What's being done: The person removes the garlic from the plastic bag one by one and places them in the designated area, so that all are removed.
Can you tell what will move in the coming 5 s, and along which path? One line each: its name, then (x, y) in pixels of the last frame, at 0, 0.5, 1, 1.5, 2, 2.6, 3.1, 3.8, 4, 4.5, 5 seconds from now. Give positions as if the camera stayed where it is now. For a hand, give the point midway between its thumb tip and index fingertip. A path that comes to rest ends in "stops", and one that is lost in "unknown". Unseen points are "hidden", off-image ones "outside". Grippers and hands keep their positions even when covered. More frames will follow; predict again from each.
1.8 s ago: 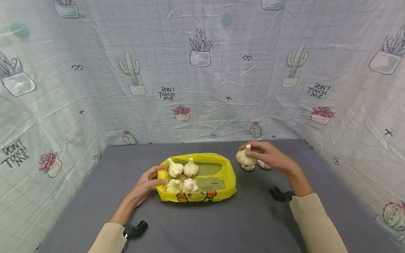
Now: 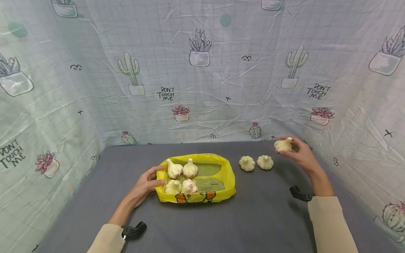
white garlic bulb: (283, 146) (285, 148) (284, 152) (283, 156) (283, 158) (283, 161) stops
right hand: (279, 145) (281, 147) (282, 151) (280, 155) (280, 157) (280, 160) (280, 159) (281, 159) (281, 159) (282, 158) (284, 154)

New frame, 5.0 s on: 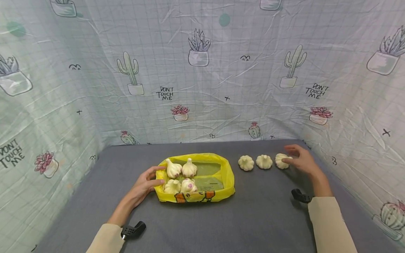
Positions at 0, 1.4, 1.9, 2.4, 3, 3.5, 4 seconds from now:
right hand: (283, 153) (263, 142) (255, 144) (244, 146) (217, 148) (201, 151) (191, 158)

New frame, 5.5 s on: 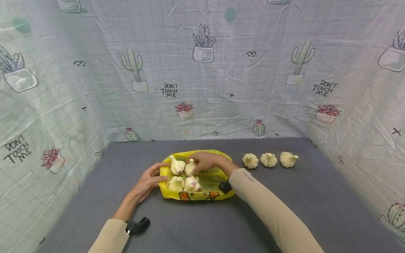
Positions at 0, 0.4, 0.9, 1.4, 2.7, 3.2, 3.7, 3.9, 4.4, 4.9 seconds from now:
white garlic bulb: (191, 168) (192, 167) (195, 163) (202, 162) (233, 162) (246, 157) (260, 150) (267, 148) (286, 144) (303, 143)
right hand: (187, 170) (188, 167) (191, 164) (198, 163) (229, 163) (242, 157) (258, 150) (264, 147) (284, 142) (301, 142)

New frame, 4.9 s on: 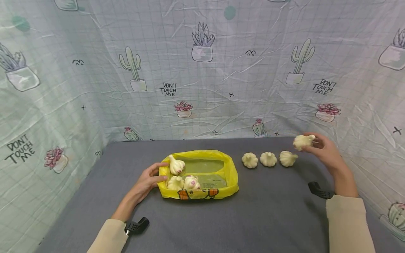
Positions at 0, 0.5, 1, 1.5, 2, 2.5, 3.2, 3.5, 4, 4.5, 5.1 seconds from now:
white garlic bulb: (302, 143) (308, 148) (307, 154) (306, 157) stops
right hand: (301, 141) (309, 145) (308, 151) (307, 154) (309, 156) (309, 155) (308, 156) (309, 154) (312, 144) (303, 134) (272, 134)

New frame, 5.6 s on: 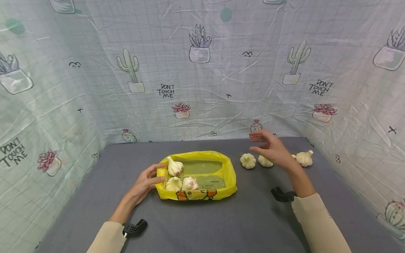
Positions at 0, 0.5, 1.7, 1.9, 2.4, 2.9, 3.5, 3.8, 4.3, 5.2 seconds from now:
white garlic bulb with purple tinge: (190, 183) (190, 183) (190, 185) (190, 184) (191, 180) (192, 174) (193, 167) (196, 167) (205, 166) (238, 166)
right hand: (249, 141) (226, 148) (181, 184) (183, 186) (186, 184) (187, 177) (188, 174) (190, 171) (198, 169) (235, 167)

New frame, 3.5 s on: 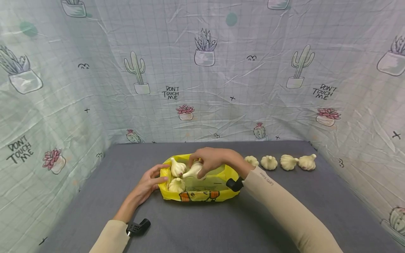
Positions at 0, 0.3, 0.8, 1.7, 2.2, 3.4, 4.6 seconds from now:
white garlic bulb with purple tinge: (196, 169) (199, 168) (209, 167) (241, 168) (255, 174) (255, 179) (255, 182)
right hand: (192, 175) (194, 172) (202, 170) (238, 169) (250, 171) (253, 177) (253, 180)

